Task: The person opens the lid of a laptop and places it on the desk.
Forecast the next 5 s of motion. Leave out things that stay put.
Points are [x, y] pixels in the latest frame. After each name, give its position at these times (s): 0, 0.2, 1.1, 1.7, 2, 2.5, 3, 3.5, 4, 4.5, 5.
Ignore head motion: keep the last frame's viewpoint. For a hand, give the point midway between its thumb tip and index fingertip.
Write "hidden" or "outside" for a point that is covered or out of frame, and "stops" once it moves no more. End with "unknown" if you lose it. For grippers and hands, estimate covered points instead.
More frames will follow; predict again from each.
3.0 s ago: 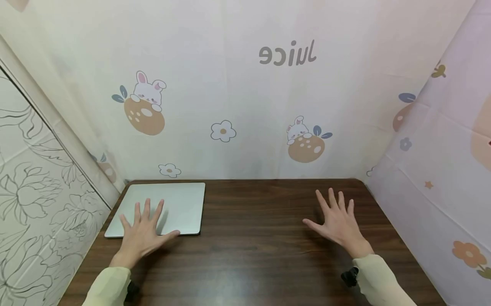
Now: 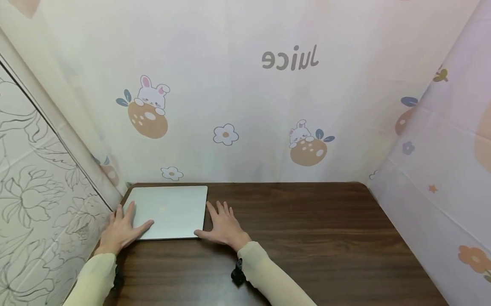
silver laptop: [163, 212] [163, 212] [163, 212] [168, 212] [169, 212] [169, 213] [172, 213] [176, 214] [180, 214] [184, 213] [184, 214]
left hand: [147, 213] [148, 211] [150, 210] [159, 212] [156, 214] [155, 215] unknown
right hand: [208, 218] [202, 218] [193, 221] unknown

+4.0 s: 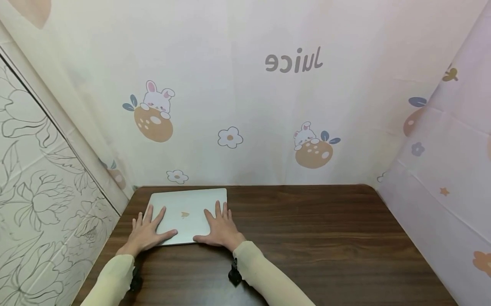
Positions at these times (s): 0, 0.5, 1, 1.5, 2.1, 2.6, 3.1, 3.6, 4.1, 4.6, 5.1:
silver laptop: [185, 217] [189, 216] [190, 217] [190, 217] [190, 217] [193, 218] [198, 218] [203, 218] [206, 218] [209, 219] [212, 219]

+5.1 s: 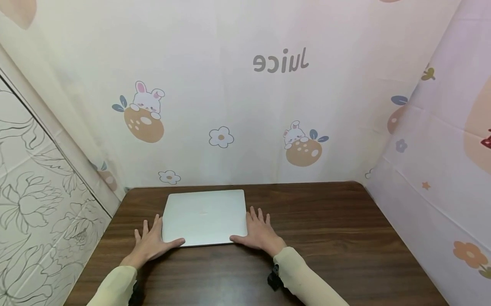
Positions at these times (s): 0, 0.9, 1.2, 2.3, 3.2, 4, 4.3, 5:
silver laptop: [205, 218] [210, 218] [213, 218] [221, 220] [226, 221] [229, 221] stops
left hand: [177, 229] [183, 229] [185, 229] [193, 230] [197, 231] [201, 231] [202, 231] [204, 231]

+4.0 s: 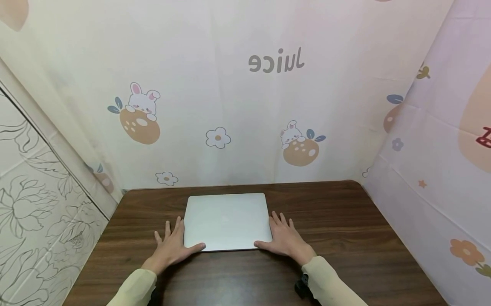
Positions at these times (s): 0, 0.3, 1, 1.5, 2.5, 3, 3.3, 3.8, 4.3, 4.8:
silver laptop: [227, 222] [228, 222] [231, 222] [233, 222] [236, 223] [237, 223] [239, 222] [240, 222] stops

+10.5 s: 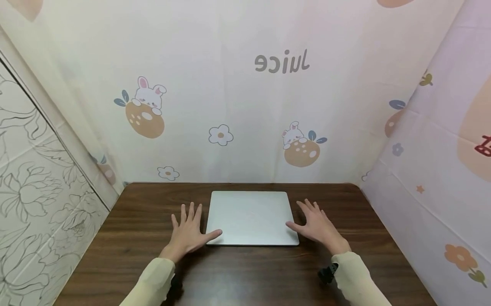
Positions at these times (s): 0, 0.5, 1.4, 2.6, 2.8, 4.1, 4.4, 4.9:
left hand: [217, 218] [220, 229] [221, 232] unknown
right hand: [301, 213] [295, 214] [275, 229] [261, 242] [262, 242] [264, 238] [264, 237] [265, 233]

